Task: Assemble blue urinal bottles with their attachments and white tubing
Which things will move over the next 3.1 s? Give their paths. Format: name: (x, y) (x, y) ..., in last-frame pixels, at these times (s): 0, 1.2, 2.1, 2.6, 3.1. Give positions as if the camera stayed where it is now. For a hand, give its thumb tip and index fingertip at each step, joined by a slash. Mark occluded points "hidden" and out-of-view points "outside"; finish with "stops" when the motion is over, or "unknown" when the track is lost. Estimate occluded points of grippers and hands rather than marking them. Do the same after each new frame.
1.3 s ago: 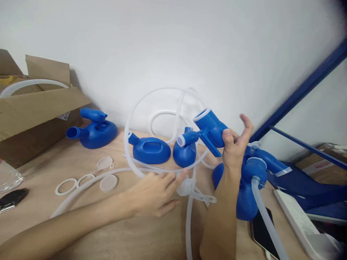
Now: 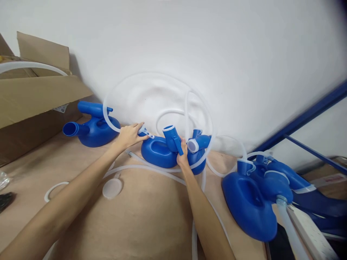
white flexible tube with end cap: (157, 74) (176, 87) (176, 89) (176, 86) (187, 90)
left hand: (149, 136)/(144, 122) (146, 132)/(149, 125) (149, 137)/(149, 137) (150, 138)/(148, 137) (132, 143)/(126, 145)

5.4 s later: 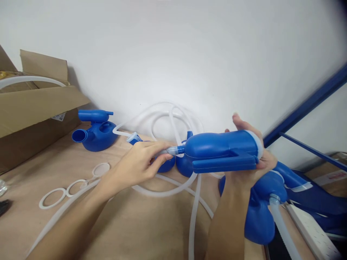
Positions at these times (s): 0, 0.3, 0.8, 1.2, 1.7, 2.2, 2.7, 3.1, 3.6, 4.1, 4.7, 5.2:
blue funnel attachment with handle and white rim: hidden (213, 147) (208, 147) (222, 151) (211, 148) (213, 147) (206, 150) (214, 153) (215, 158) (225, 139) (221, 141) (217, 142)
white flexible tube with end cap: (171, 192) (173, 192) (177, 180) (178, 179) (177, 179) (177, 178) (176, 180) (173, 100) (172, 102) (174, 101) (173, 168) (171, 170)
left hand: (169, 153)/(174, 154) (171, 155)/(174, 158) (176, 159)/(177, 153) (178, 157)/(172, 172) (174, 159)/(172, 163) (173, 158)/(175, 152) (178, 155)/(169, 167) (187, 175)/(175, 180) (185, 174)/(174, 177) (183, 162)/(185, 153) (176, 146)/(179, 149) (167, 147)/(171, 158)

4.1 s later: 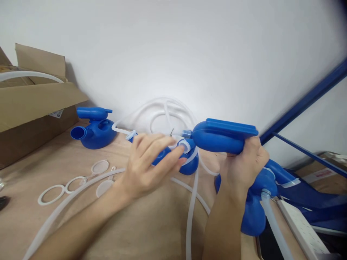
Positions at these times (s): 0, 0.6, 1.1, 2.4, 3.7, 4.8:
blue funnel attachment with handle and white rim: (221, 137) (218, 139) (215, 140) (203, 160) (211, 158) (139, 99)
white flexible tube with end cap: (173, 100) (173, 166) (172, 168) (170, 96) (166, 98) (145, 194)
left hand: (182, 158)/(184, 150) (175, 144)/(178, 146) (167, 143)/(170, 155) (171, 150)/(165, 165) (165, 144)/(160, 163) (126, 117)/(133, 108)
right hand: (257, 129)/(240, 138) (251, 130)/(236, 136) (251, 129)/(232, 130) (215, 177)/(214, 170) (230, 170)/(223, 175) (158, 166)/(183, 117)

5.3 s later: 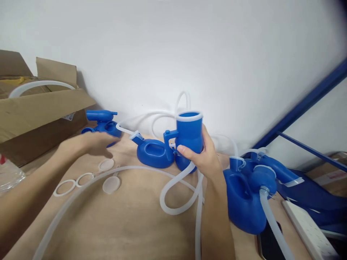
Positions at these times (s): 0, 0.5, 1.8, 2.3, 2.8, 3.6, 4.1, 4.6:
blue funnel attachment with handle and white rim: (189, 134) (175, 137) hidden (175, 151) (175, 155) (172, 154) stops
white flexible tube with end cap: (173, 212) (197, 230) hidden (181, 187) (187, 190) (190, 197) (188, 198) (189, 200)
translucent round lid with strap: (106, 165) (119, 135) (159, 137) (154, 135) (156, 142) (167, 143) stops
left hand: (115, 155)/(119, 144) (127, 143)/(122, 133) (159, 143)/(178, 129) (162, 142)/(177, 120) (176, 155)/(178, 145) (171, 139)/(175, 143) (170, 140)/(171, 146) (171, 142)/(180, 139)
right hand: (175, 145)/(185, 121) (169, 147)/(174, 127) unknown

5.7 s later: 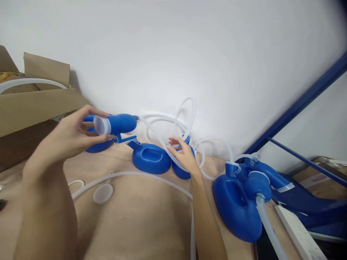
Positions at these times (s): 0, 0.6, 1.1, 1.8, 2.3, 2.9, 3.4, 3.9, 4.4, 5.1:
blue funnel attachment with handle and white rim: (118, 125) (147, 143) (147, 142) (142, 145) stops
white flexible tube with end cap: (173, 152) (191, 177) (197, 156) stops
blue urinal bottle: (151, 159) (150, 161) (149, 163) (150, 159) (149, 162) (147, 169) stops
blue urinal bottle: (99, 143) (99, 143) (99, 143) (87, 132) (141, 219) (158, 234) (154, 224) (162, 216) (164, 216) (167, 215)
blue funnel attachment with handle: (89, 118) (89, 118) (89, 118) (83, 105) (175, 158) (171, 191) (171, 188) (178, 183) (179, 185) (181, 187)
translucent round lid with strap: (101, 126) (140, 147) (140, 148) (130, 148) stops
white plastic ring: (48, 199) (48, 199) (48, 199) (48, 199) (48, 199) (48, 199) (48, 199) (91, 191) (133, 184) (136, 190)
left hand: (116, 134)/(106, 119) (142, 156)/(142, 142) (137, 146)/(135, 133) (84, 123)/(74, 121) (139, 164)/(131, 156) (131, 204)/(141, 173) (101, 200)/(111, 186) unknown
right hand: (167, 147)/(167, 139) (152, 154)/(160, 145) (152, 154)/(158, 149) (158, 150)/(162, 148) (171, 145)/(166, 141) (178, 198)/(180, 162) (170, 202)/(168, 185) (179, 198)/(176, 183) (179, 199)/(176, 183) (182, 202)/(177, 185)

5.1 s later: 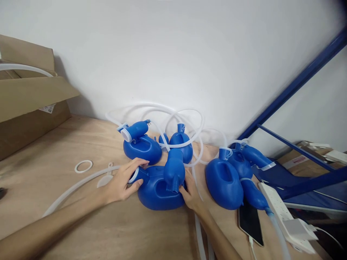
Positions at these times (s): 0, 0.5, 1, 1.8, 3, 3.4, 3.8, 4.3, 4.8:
blue urinal bottle: (160, 189) (159, 192) (163, 199) (163, 199) (163, 199) (163, 199) (163, 199) (171, 193) (175, 189)
blue funnel attachment with handle: (175, 168) (176, 170) (173, 170) (172, 159) (180, 159) (171, 161) (160, 171) (166, 171) (166, 171)
translucent round lid with strap: (105, 182) (105, 182) (105, 182) (105, 182) (105, 182) (105, 182) (107, 183) (110, 184) (113, 186)
white plastic ring: (133, 174) (131, 177) (139, 162) stops
white plastic ring: (83, 166) (83, 166) (109, 159) (160, 143) (159, 156) (151, 159) (150, 179) (165, 190) (165, 190)
left hand: (141, 178)/(149, 164) (119, 166)/(128, 155) (105, 160)/(107, 155) (158, 143)/(161, 137) (161, 168)/(163, 149) (154, 170)/(164, 149) (150, 191)/(154, 174) (144, 182)/(147, 171) (112, 187)/(124, 181)
right hand: (176, 182)/(171, 169) (176, 183)/(179, 163) (164, 185)/(173, 165) (173, 174)/(175, 154) (188, 161)/(186, 146) (187, 150)/(170, 147) (168, 190)/(164, 169) (175, 183)/(175, 175) (179, 178)/(176, 170)

